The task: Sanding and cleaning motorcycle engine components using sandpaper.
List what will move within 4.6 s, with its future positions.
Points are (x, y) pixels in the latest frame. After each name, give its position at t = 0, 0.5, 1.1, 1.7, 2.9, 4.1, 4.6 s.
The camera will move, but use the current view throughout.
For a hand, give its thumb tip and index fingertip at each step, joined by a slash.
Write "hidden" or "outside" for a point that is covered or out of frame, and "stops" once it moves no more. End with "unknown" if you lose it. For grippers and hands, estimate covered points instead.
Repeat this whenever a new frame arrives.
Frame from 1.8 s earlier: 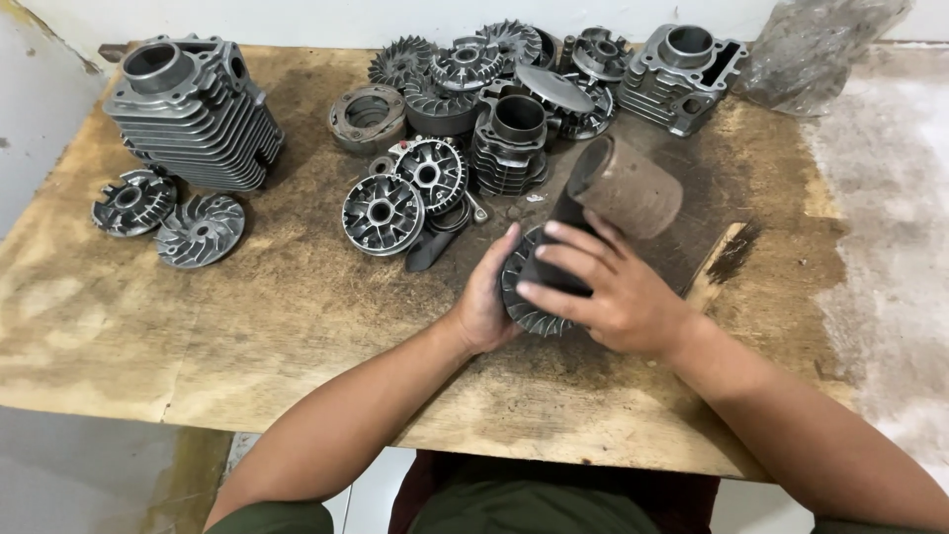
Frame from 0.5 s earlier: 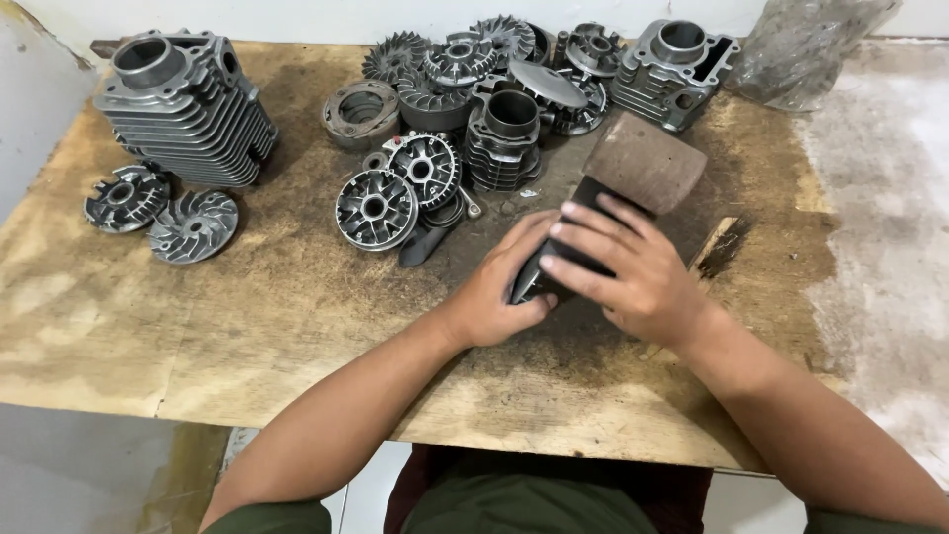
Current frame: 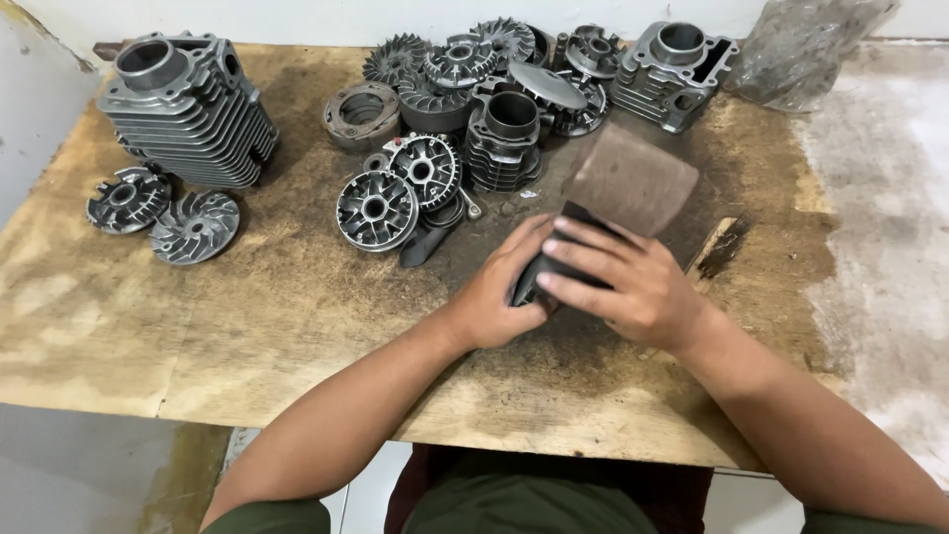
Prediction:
finned metal pulley disc: (528, 279) (535, 277) (528, 255) (543, 281) (543, 274) (534, 254) (530, 257)
roll of sandpaper: (615, 205) (639, 183) (671, 172) (627, 194) (633, 184) (645, 185) (656, 195)
left hand: (555, 305)/(568, 227) (556, 316)/(570, 227) (483, 204)/(537, 205) (561, 315)/(575, 216) (562, 312)/(563, 220) (534, 268)/(539, 235) (533, 259)/(545, 227)
right hand: (574, 290)/(541, 280) (593, 269)/(557, 254) (617, 218)/(584, 202) (587, 256)/(552, 254) (594, 230)/(559, 219) (584, 242)/(548, 222) (582, 244)/(551, 222)

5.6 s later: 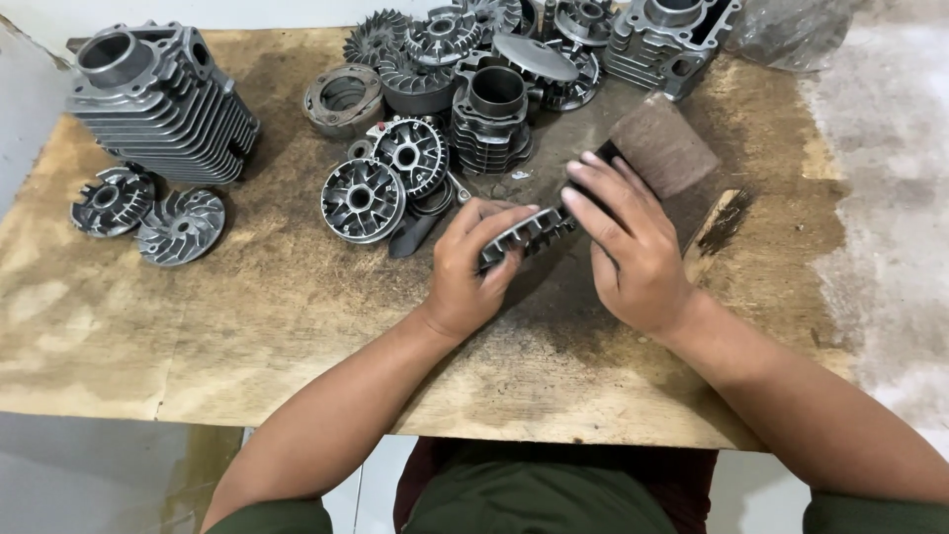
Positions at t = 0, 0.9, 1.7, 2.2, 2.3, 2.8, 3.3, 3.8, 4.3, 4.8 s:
finned metal pulley disc: (526, 236) (513, 219) (512, 220) (508, 208) (511, 207) (509, 209) (513, 204) stops
roll of sandpaper: (652, 160) (644, 165) (654, 201) (647, 197) (655, 183) (652, 193) (642, 189) (623, 217) (645, 200) (629, 209)
left hand: (522, 237)/(534, 211) (500, 204)/(492, 181) (499, 210)/(491, 175) (489, 204)/(475, 162) (481, 201)/(471, 168) (487, 210)/(471, 172) (490, 201)/(468, 161) (485, 199)/(467, 163) (477, 195)/(464, 167) (488, 197)/(470, 158)
right hand: (596, 213)/(560, 188) (585, 230)/(562, 207) (578, 283)/(539, 289) (570, 259)/(526, 266) (578, 255)/(535, 249) (572, 251)/(531, 259) (562, 265)/(518, 276) (549, 261)/(504, 275) (568, 255)/(523, 259) (562, 256)/(505, 272)

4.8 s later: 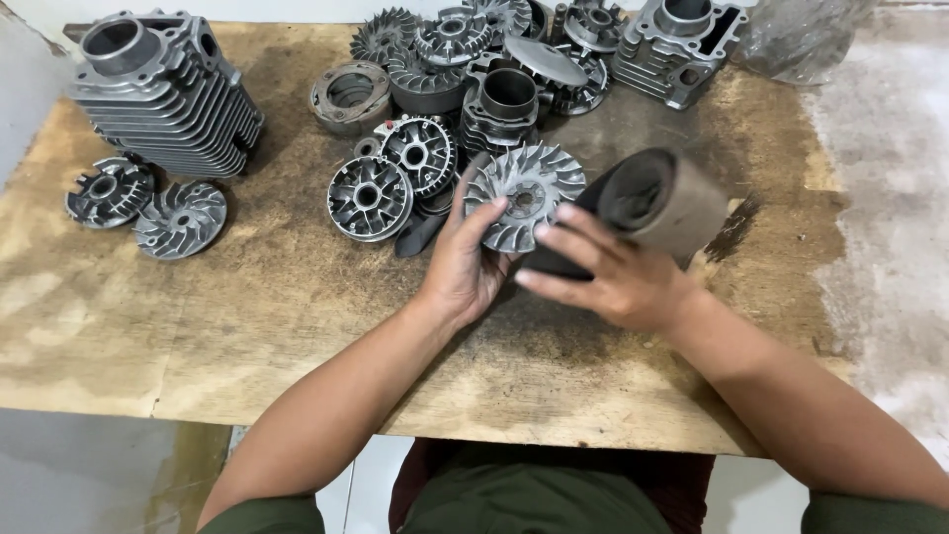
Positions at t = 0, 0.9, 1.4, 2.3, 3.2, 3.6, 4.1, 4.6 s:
roll of sandpaper: (642, 209) (628, 232) (646, 218) (677, 199) (675, 200) (672, 198) (663, 196) (657, 205)
left hand: (503, 193)/(483, 154) (494, 189)/(484, 162) (480, 190)/(476, 164) (495, 199)/(468, 158) (497, 208)/(475, 155) stops
right hand: (572, 254)/(516, 269) (549, 268)/(507, 275) (567, 267)/(530, 270) (597, 261)/(549, 255) (608, 285)/(554, 276) (609, 287)/(554, 278) (610, 289)/(553, 278) (606, 299)/(552, 293)

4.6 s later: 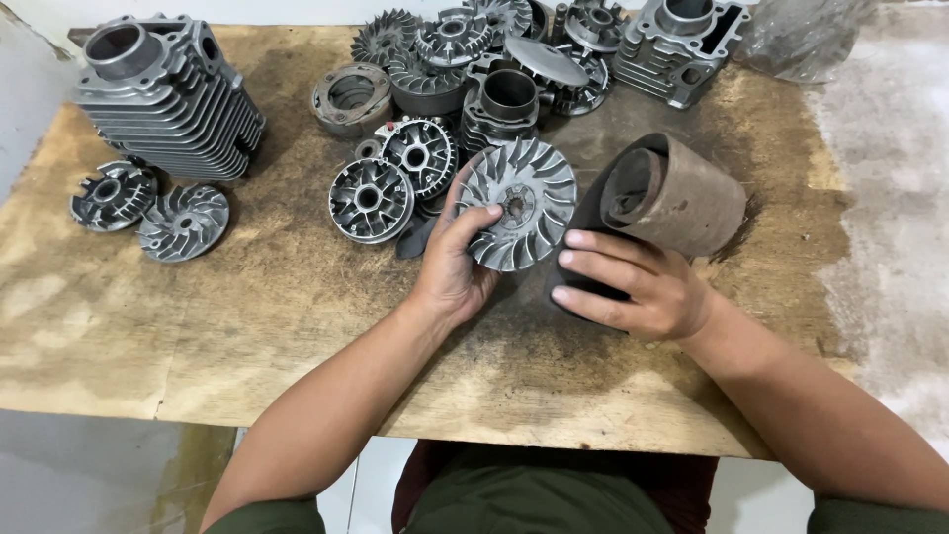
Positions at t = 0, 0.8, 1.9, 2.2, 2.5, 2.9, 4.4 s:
finned metal pulley disc: (516, 206) (523, 211) (542, 223) (544, 226) (541, 230) (539, 236) (541, 225)
roll of sandpaper: (660, 205) (664, 200) (678, 175) (676, 182) (679, 185) (680, 180) (643, 158)
left hand: (497, 209)/(477, 153) (505, 212)/(488, 153) (528, 230)/(521, 207) (532, 232)/(535, 210) (532, 234)/(543, 206) (530, 241)/(549, 210) (519, 244)/(522, 219)
right hand: (608, 300)/(553, 293) (606, 307)/(555, 295) (628, 217)/(617, 189) (619, 228)/(599, 196) (612, 225)/(585, 197) (593, 224)/(568, 207) (599, 215)/(550, 182)

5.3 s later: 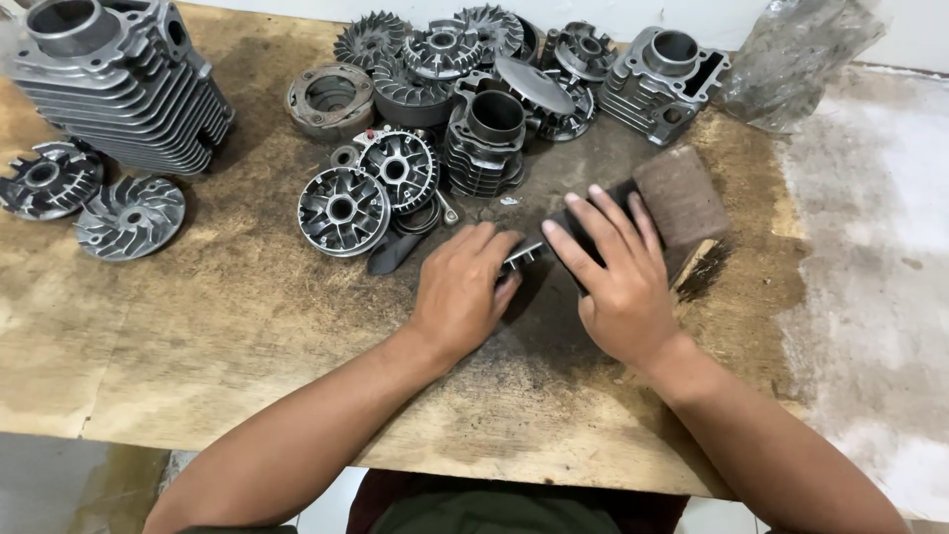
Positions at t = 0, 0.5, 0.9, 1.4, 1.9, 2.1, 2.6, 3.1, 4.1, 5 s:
finned metal pulley disc: (523, 254) (513, 268) (519, 256) (517, 255) (516, 260) (509, 265) (515, 254) (515, 251) (517, 265) (503, 264)
roll of sandpaper: (663, 206) (627, 221) (648, 207) (652, 207) (643, 203) (625, 219) (632, 204) (642, 205) (628, 213) (618, 222)
right hand: (597, 253)/(545, 221) (565, 271)/(515, 249) (592, 248)/(546, 214) (589, 256)/(539, 226) (573, 261)/(525, 233) (560, 274)/(514, 253) (568, 256)/(522, 228) (580, 260)/(530, 228) (564, 265)/(517, 236) (547, 283)/(501, 259)

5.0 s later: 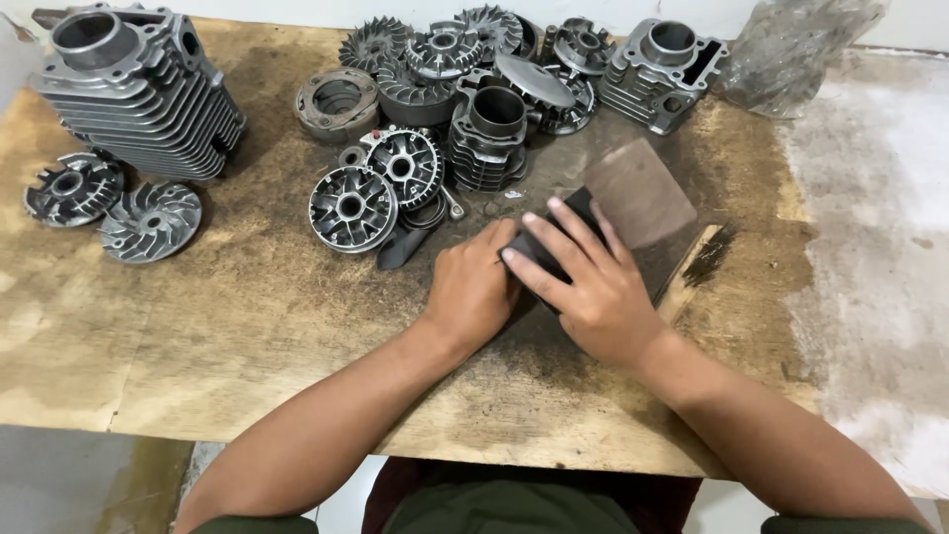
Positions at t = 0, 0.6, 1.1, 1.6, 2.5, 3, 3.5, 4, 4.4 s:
finned metal pulley disc: (509, 258) (517, 226) (527, 234) (517, 244) (513, 276) (501, 225) (501, 233) (502, 233) (507, 240)
roll of sandpaper: (620, 211) (679, 175) (613, 207) (591, 226) (599, 233) (628, 192) (578, 240) (590, 225) (573, 254)
left hand: (519, 266)/(518, 243) (518, 229)/(499, 197) (468, 205)/(549, 218) (465, 207)/(552, 225) (496, 218)/(564, 237) (436, 190)/(495, 200) (440, 200)/(505, 208) (441, 200)/(503, 208) (448, 195)/(520, 203)
right hand: (552, 273)/(506, 252) (615, 209)/(583, 177) (544, 292)/(515, 280) (520, 322)/(492, 293) (537, 295)/(508, 270) (553, 280)/(532, 249) (532, 298)/(493, 284) (541, 319)/(503, 291) (541, 315)/(498, 298)

